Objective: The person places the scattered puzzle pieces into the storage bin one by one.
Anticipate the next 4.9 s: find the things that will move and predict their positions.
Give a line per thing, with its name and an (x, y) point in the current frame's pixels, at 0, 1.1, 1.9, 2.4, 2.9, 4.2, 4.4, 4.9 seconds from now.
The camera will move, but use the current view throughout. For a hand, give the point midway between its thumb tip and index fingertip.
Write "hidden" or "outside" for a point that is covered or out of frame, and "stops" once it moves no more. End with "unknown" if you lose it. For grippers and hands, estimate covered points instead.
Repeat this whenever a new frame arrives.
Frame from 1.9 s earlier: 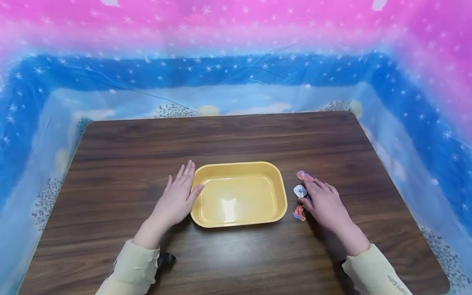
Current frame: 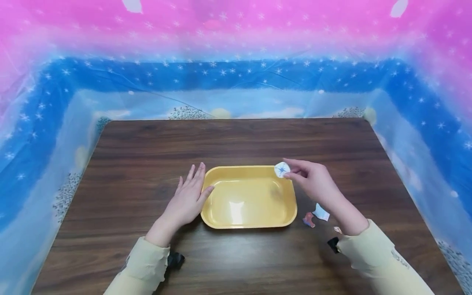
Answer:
white compass puzzle piece: (282, 170) (220, 189) stops
long pink and purple puzzle piece: (315, 182) (315, 182) (315, 182) (316, 182) (316, 183) (310, 165) (300, 163) (262, 172)
right hand: (277, 168) (218, 184) (313, 153) (311, 183) (315, 184) (308, 165) (300, 163) (263, 172)

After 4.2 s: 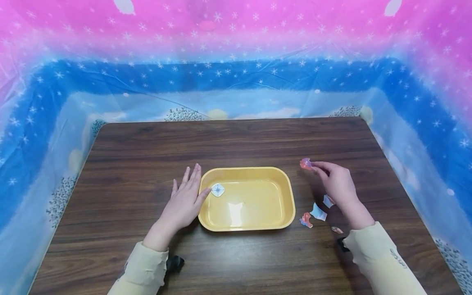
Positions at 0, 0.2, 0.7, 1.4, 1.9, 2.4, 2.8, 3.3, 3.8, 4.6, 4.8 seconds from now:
long pink and purple puzzle piece: (307, 165) (296, 163) (258, 173) (237, 188) stops
red and purple puzzle piece: (306, 220) (306, 220) (306, 220) (306, 220) (306, 220) (306, 220) (306, 220) (308, 219) (306, 214) (308, 190) (301, 181)
right hand: (304, 165) (297, 163) (259, 173) (241, 185) (248, 175) (303, 168) (299, 210) (298, 219) (296, 213) (301, 188) (295, 181)

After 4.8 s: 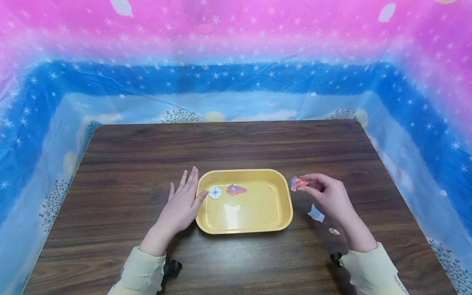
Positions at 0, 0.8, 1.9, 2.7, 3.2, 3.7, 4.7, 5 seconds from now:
red and purple puzzle piece: (298, 183) (261, 186) stops
light blue puzzle piece with red edge: (325, 202) (325, 202) hidden (325, 203) (324, 203) (321, 200) (257, 186) (232, 196)
right hand: (292, 183) (252, 188) (263, 177) (320, 197) (317, 203) (316, 201) (253, 186) (230, 196)

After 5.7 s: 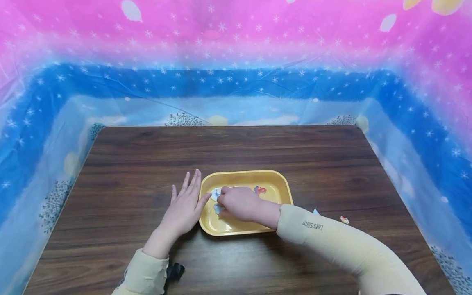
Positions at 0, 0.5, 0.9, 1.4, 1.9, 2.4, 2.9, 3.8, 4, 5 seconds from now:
larger pale blue puzzle piece: (316, 212) (316, 212) (316, 212) (316, 212) (320, 216) (318, 215) (314, 214) (314, 200) (308, 187) (239, 201)
right hand: (219, 209) (235, 193) (300, 194) (317, 214) (317, 218) (317, 218) (311, 214) (311, 198) (304, 188) (238, 200)

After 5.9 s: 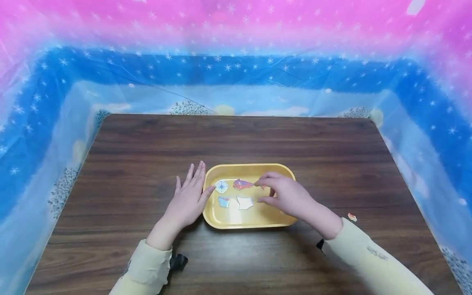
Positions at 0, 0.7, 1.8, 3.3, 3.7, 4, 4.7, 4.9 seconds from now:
tiny pale orange puzzle piece: (344, 233) (344, 233) (339, 228) (268, 189) (264, 198) (266, 200) stops
right hand: (252, 192) (349, 209) (332, 226) (263, 187) (260, 198) (262, 199) (318, 182) (335, 188)

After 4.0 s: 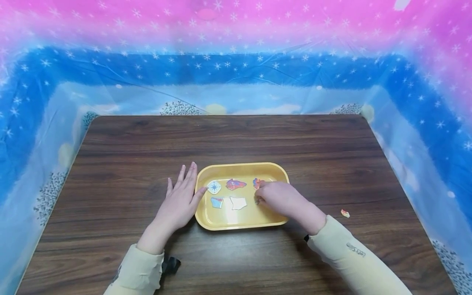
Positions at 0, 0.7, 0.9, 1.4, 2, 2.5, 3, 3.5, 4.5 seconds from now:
tiny orange and red puzzle piece: (345, 213) (345, 213) (345, 213) (345, 213) (346, 213) (345, 215) (344, 214) (329, 198) hidden
right hand: (255, 199) (310, 180) (327, 185) (336, 210) (334, 212) (335, 214) (335, 210) (318, 194) unknown

